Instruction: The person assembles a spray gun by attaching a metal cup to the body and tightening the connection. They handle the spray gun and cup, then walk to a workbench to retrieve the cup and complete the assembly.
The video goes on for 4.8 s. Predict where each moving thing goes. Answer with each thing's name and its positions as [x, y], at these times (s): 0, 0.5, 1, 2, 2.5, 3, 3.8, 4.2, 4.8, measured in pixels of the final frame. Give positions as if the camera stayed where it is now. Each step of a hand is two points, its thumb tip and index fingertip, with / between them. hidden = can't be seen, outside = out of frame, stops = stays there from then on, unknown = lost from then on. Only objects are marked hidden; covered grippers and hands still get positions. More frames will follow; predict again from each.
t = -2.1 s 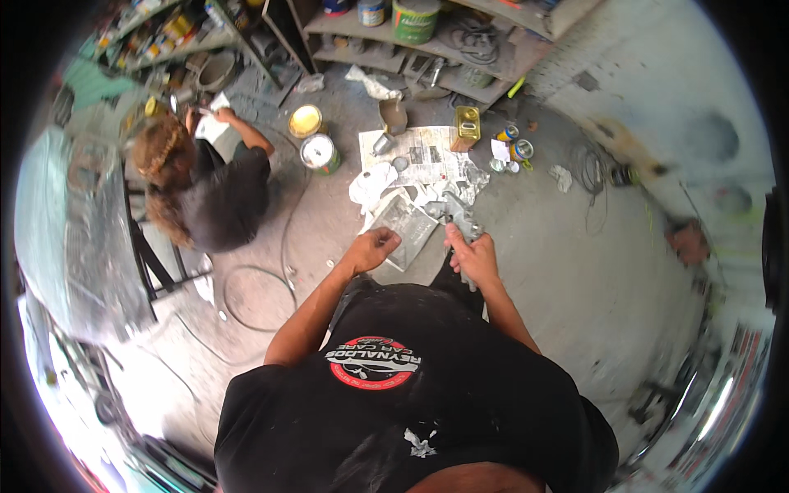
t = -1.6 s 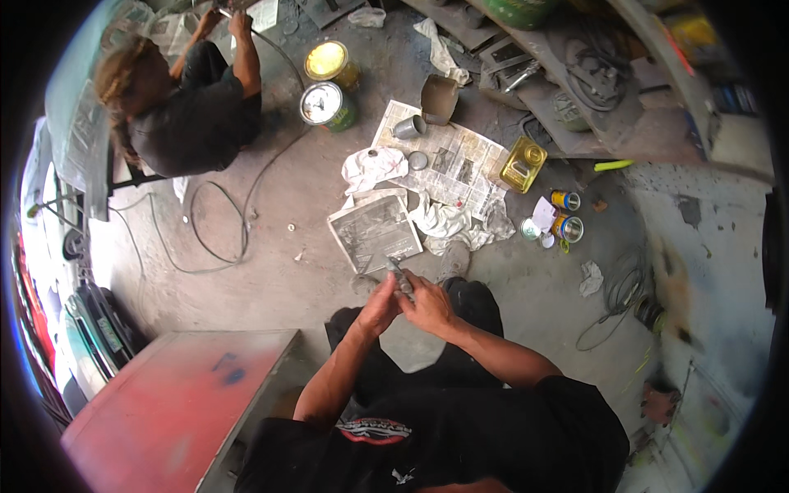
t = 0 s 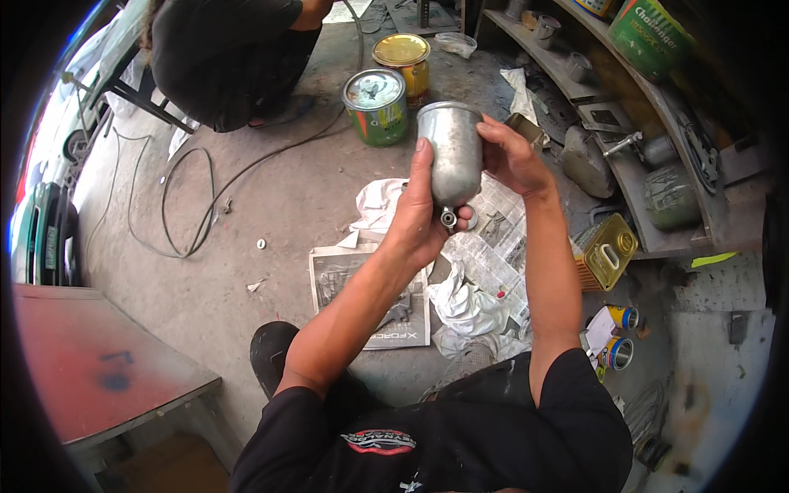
silver metal paint cup: [450, 154] [421, 152] [263, 123] [446, 202] [480, 208] [447, 211] [432, 204] [434, 213] [452, 179]
left hand: [417, 135]/[466, 166] [378, 145]/[430, 162] [342, 184]/[290, 101] [414, 220]/[447, 166] [348, 296]/[346, 252] [371, 301]/[372, 257] [382, 299]/[384, 257] [385, 299]/[387, 257] [387, 304]/[389, 263]
right hand: [484, 119]/[456, 118] [461, 123]/[428, 111] [452, 104]/[440, 89] [446, 246]/[450, 171] [481, 225]/[494, 202] [445, 225]/[469, 199] [435, 217]/[458, 190] [434, 223]/[457, 192] [440, 204]/[470, 173]

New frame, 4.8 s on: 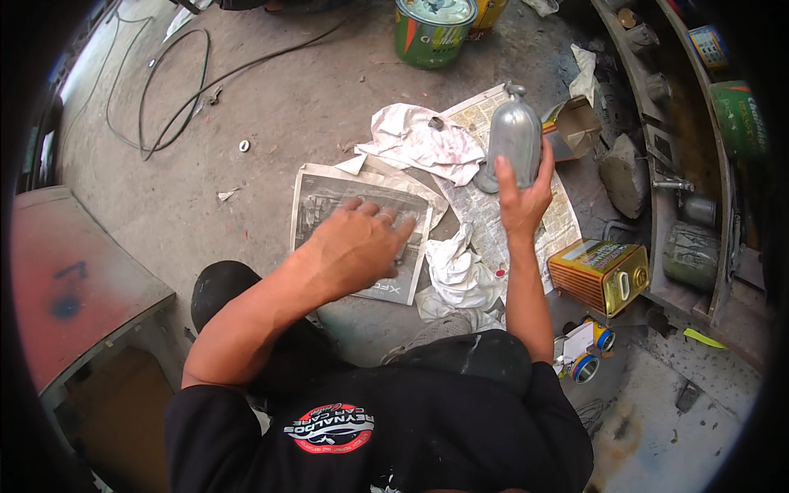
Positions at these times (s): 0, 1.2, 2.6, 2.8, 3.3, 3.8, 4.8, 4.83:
silver metal paint cup: [514, 142] [478, 215] [602, 142] [609, 141] [544, 142] [494, 171] [485, 127] [489, 125]
left hand: [393, 267]/[409, 217] [454, 173]/[444, 152] [459, 256]/[465, 217] [457, 257]/[464, 218] [462, 275]/[469, 241] [446, 277]/[452, 245] [411, 279]/[417, 253] [410, 279]/[416, 253]
right hand: [490, 163]/[532, 141] [515, 205]/[463, 193] [602, 131]/[612, 126] [622, 136]/[622, 142] [572, 143]/[551, 148] [504, 178]/[503, 177] [481, 167]/[481, 135] [483, 163]/[487, 130]

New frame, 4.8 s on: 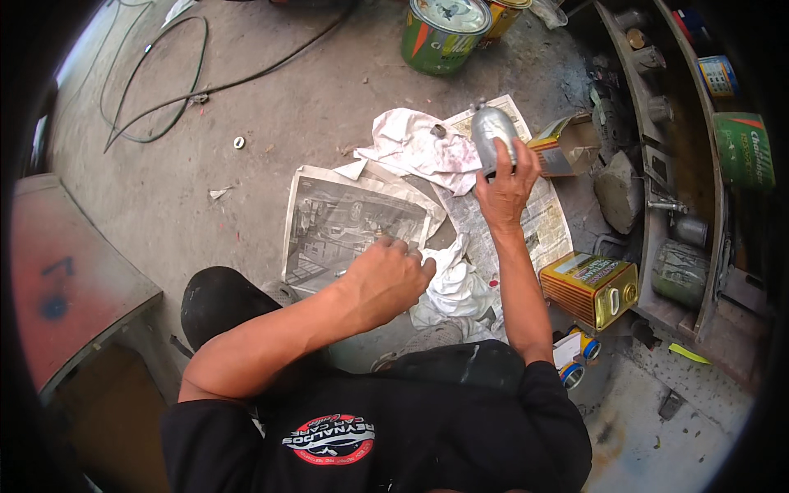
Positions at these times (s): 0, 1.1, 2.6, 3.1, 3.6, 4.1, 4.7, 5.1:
silver metal paint cup: [494, 139] [479, 159] [594, 146] [593, 140] [579, 146] [603, 160] [468, 150] [462, 162]
left hand: [410, 293]/[416, 267] [410, 299]/[420, 266] [410, 302]/[426, 266] [405, 300]/[417, 257] [410, 291]/[415, 258] [422, 296]/[425, 272] [418, 297]/[427, 279] [414, 291]/[424, 273]
right hand: [484, 176]/[492, 145] [471, 190]/[484, 163] [599, 142]/[621, 144] [586, 132]/[597, 136] [580, 134]/[586, 140] [627, 148]/[630, 159] [485, 131]/[489, 145] [473, 147]/[480, 166]

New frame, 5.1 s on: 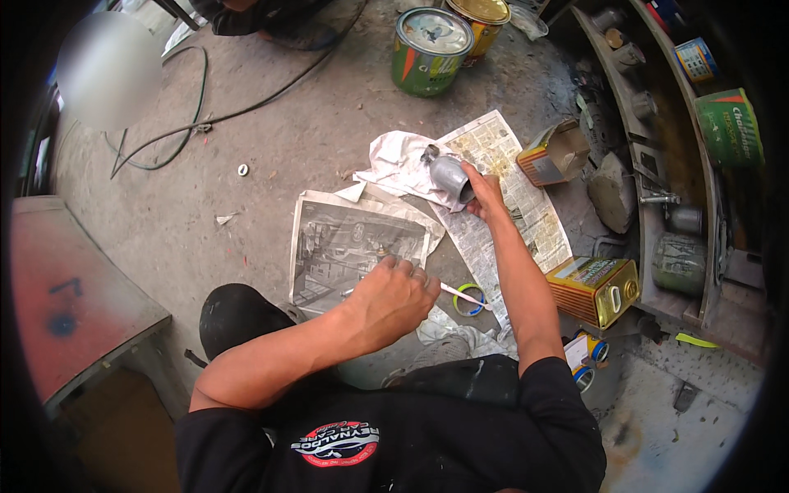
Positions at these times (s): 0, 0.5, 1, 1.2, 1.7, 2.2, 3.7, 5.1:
silver metal paint cup: [451, 177] [449, 185] [489, 171] [499, 174] [572, 137] [553, 150] [452, 164] [454, 181]
left hand: [413, 300]/[420, 282] [413, 308]/[424, 284] [423, 314]/[430, 298] [430, 318]/[435, 303] [431, 322]/[436, 308] [431, 321]/[432, 311] [421, 311]/[423, 300] [417, 322]/[430, 286]
right hand: [460, 162]/[469, 180] [467, 174]/[445, 188] [513, 155]/[478, 166] [524, 156]/[489, 166] [604, 135]/[564, 121] [587, 142]/[538, 139] [447, 192]/[459, 151] [444, 205]/[472, 171]

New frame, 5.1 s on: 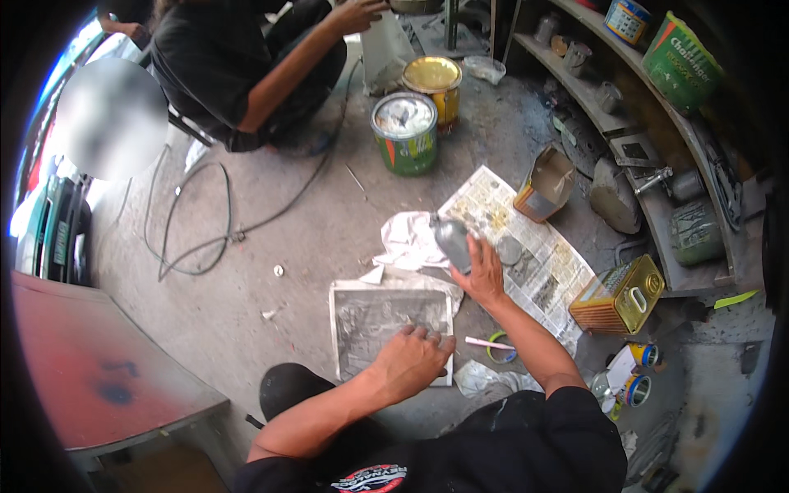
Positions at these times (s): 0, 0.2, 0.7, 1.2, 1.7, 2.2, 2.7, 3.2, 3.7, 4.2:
silver metal paint cup: [455, 244] [451, 248] [445, 239] [445, 237] [449, 242] [458, 257] [453, 259] [458, 243] [492, 249] [521, 257]
folded grey newspaper: [392, 333] [392, 333] [392, 333] [392, 333] [392, 333] [392, 333] [392, 333] [392, 333] [388, 337] [408, 335]
left hand: [440, 372]/[446, 339] [435, 360]/[435, 327] [439, 363]/[443, 325] [431, 364]/[439, 330] [439, 363]/[446, 329] [448, 362]/[451, 330] [450, 364]/[453, 330] [421, 352]/[419, 342] [397, 302]/[405, 278] [422, 299]/[431, 296]
right hand: [453, 267]/[467, 231] [450, 274]/[462, 237] [443, 271]/[459, 238] [441, 273]/[446, 239] [445, 272]/[450, 238] [456, 281]/[464, 248] [455, 283]/[466, 248] [461, 260]/[481, 229] [502, 252]/[508, 244] [535, 260]/[535, 254]

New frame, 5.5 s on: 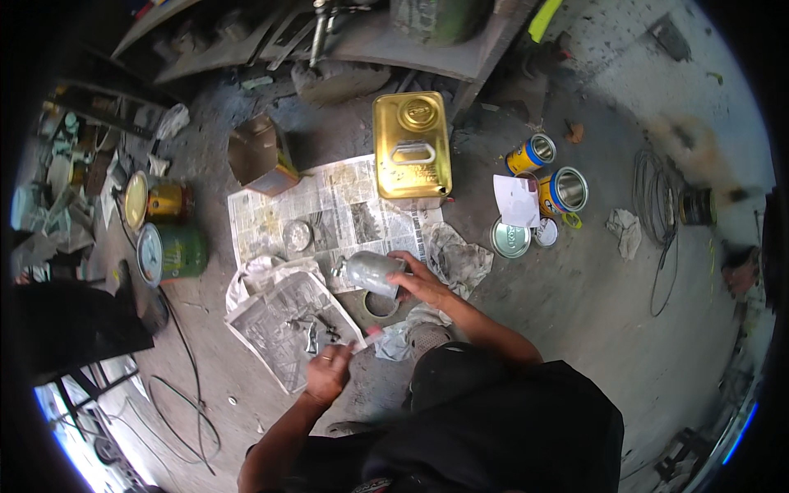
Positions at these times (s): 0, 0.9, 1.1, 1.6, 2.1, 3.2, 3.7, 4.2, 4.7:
silver metal paint cup: [374, 272] [376, 280] [379, 269] [333, 268] [220, 275] [258, 260] [249, 336] [247, 349] [262, 369]
pink toothbrush: [365, 340] outside outside hidden hidden hidden hidden hidden hidden
left hand: [343, 360]/[351, 342] outside [289, 196]/[286, 181] [294, 391]/[281, 369] [273, 416]/[257, 387] [273, 389]/[266, 370] [215, 350]/[222, 343] [211, 356]/[217, 347] [224, 358]/[232, 356]
right hand: [388, 274]/[387, 256] [393, 277]/[387, 270] [401, 255]/[387, 270] [343, 280]/[344, 244] [248, 297]/[222, 267] [268, 276]/[265, 240] [273, 353]/[258, 309] [276, 374]/[241, 327] [278, 395]/[242, 334]

